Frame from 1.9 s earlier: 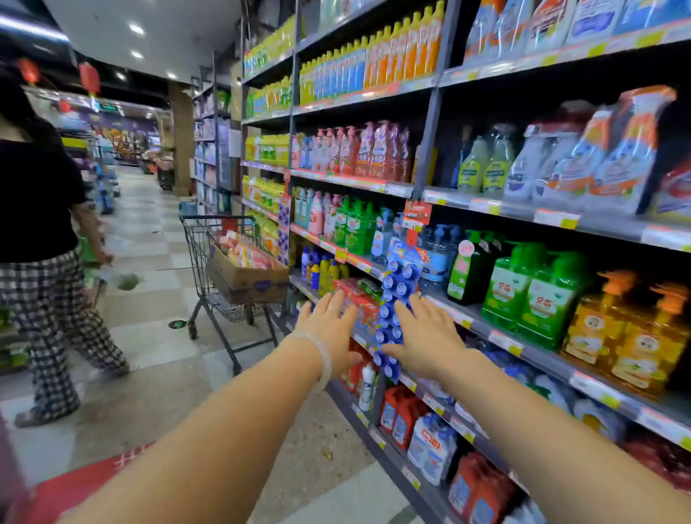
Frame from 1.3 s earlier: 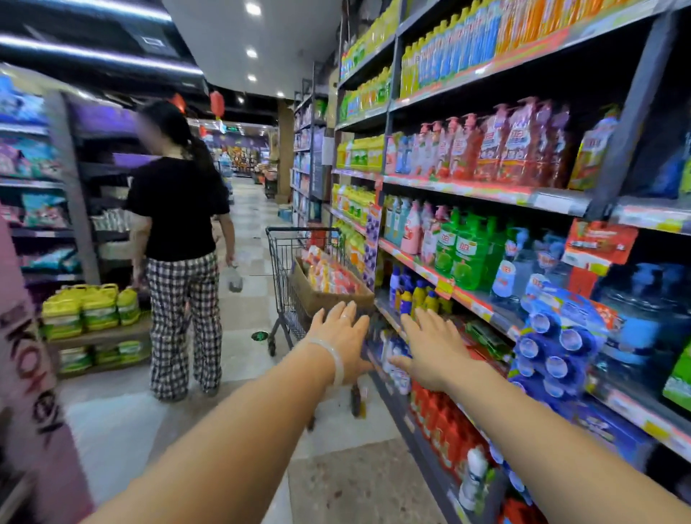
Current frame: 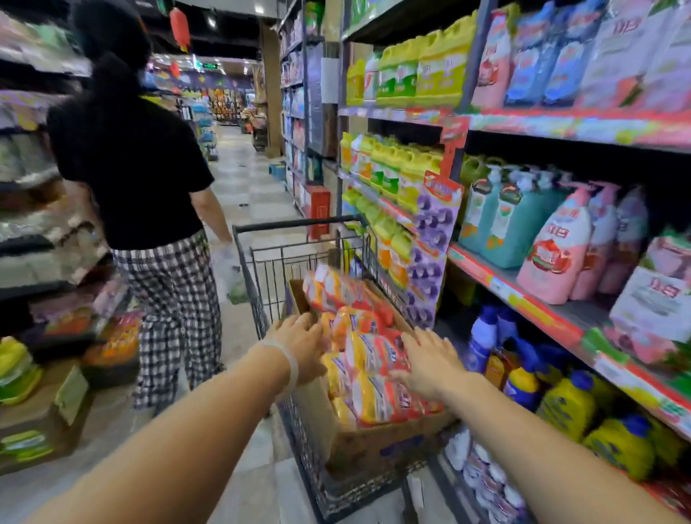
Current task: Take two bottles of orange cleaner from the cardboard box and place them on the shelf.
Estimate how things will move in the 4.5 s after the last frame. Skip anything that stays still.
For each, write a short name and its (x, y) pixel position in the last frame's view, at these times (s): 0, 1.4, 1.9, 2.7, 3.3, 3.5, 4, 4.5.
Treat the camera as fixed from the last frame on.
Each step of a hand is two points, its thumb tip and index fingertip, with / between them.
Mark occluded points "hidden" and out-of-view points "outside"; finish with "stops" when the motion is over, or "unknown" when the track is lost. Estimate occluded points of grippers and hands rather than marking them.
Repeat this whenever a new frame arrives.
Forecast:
orange cleaner spray and refill pouch pack: (340, 292) (342, 292) (344, 270) (389, 235) hidden hidden hidden hidden
left hand: (330, 362)/(324, 318) (344, 281)/(338, 281) (343, 257)/(348, 264) (379, 256)/(386, 255) unknown
right hand: (386, 366)/(401, 327) (340, 274)/(353, 303) (340, 272)/(346, 275) (368, 274)/(422, 262) unknown

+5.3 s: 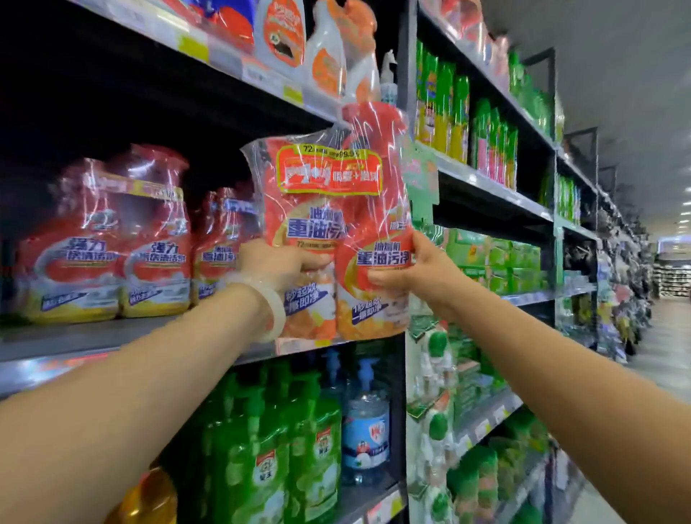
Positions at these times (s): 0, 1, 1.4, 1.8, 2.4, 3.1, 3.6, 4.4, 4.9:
orange cleaner spray and refill pouch pack: (337, 229) (359, 248) (356, 249) (356, 251) (361, 250) (377, 253) hidden hidden hidden
left hand: (336, 255)/(309, 257) (351, 262)/(338, 263) (333, 298)/(325, 289) (349, 294)/(327, 287) (347, 296)/(319, 287) (189, 337)/(159, 276) unknown
right hand: (367, 282)/(381, 247) (346, 280)/(374, 254) (352, 287)/(383, 266) (360, 284)/(379, 270) (361, 287)/(377, 269) (206, 312)/(206, 248) unknown

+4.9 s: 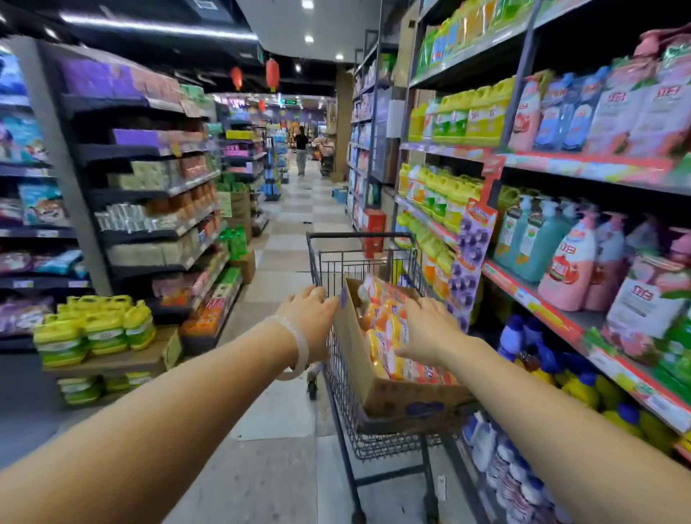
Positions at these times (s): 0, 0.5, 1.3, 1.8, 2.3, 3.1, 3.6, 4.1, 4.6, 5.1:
orange cleaner spray and refill pouch pack: (383, 297) (383, 297) (389, 309) (387, 332) (387, 324) (490, 291) outside hidden hidden hidden
left hand: (333, 349)/(338, 292) (318, 286)/(326, 261) (371, 270)/(374, 262) (382, 284)/(380, 285) (381, 278)/(382, 283) (424, 264)/(434, 260) (472, 366)/(524, 368) unknown
right hand: (392, 349)/(406, 297) (363, 289)/(376, 266) (385, 273)/(404, 287) (387, 293)/(399, 312) (385, 285)/(393, 295) (432, 264)/(469, 265) (471, 384)/(614, 427) unknown

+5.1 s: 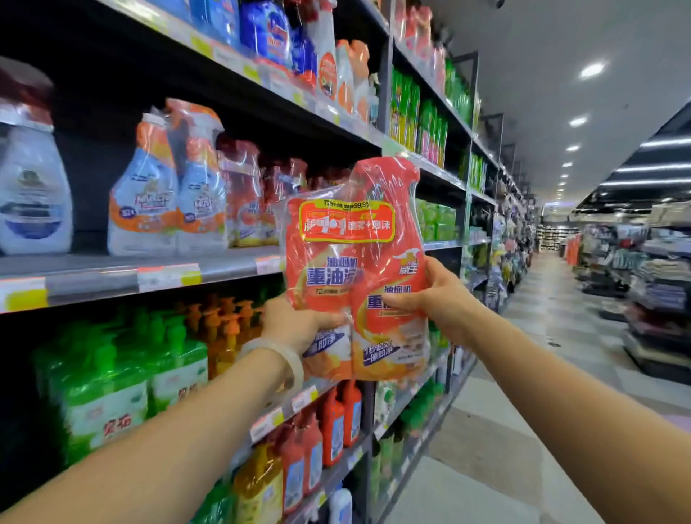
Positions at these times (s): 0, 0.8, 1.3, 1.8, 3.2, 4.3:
orange cleaner spray and refill pouch pack: (356, 272) (373, 189) (360, 197) (359, 207) (364, 209) (341, 222)
left hand: (353, 317)/(337, 299) (367, 211)/(358, 201) (351, 213)/(347, 209) (355, 223)/(346, 220) (354, 229)/(342, 229) (255, 234)/(246, 203)
right hand: (380, 299)/(393, 263) (382, 203)/(388, 189) (364, 206)/(365, 193) (359, 212)/(362, 205) (361, 227)/(371, 216) (260, 223)/(258, 218)

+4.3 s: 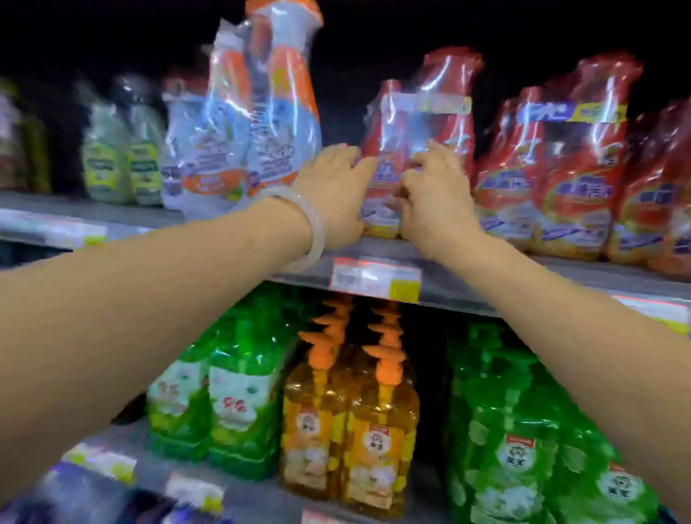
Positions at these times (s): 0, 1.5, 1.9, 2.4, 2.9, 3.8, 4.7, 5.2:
right hand: (393, 197)/(405, 189) outside outside outside outside outside outside outside

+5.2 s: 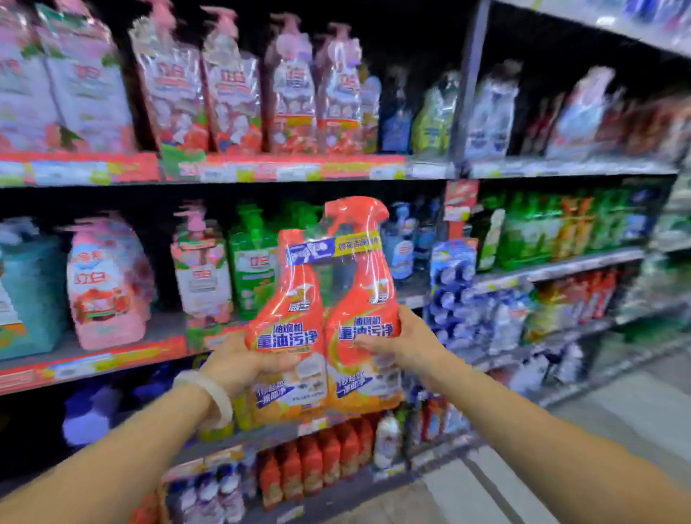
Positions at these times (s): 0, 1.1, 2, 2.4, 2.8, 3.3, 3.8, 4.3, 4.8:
orange cleaner twin bottle pack with blue-yellow band: (327, 319) (683, 216) (686, 116) (652, 115) (631, 128) (623, 132) (619, 131) (618, 131) (644, 128)
left hand: (308, 363)/(297, 347) (655, 235)/(653, 224) (673, 135)/(661, 131) (645, 131)/(631, 131) (624, 141)/(618, 140) (624, 140)/(604, 138) (617, 143)/(596, 136) (615, 143)/(596, 136) (621, 145)/(613, 128)
right hand: (353, 339)/(366, 317) outside outside (665, 122)/(665, 118) (639, 132)/(636, 128) (618, 145)/(634, 130) (616, 145)/(625, 132) (614, 147)/(624, 134) (631, 139)/(635, 121)

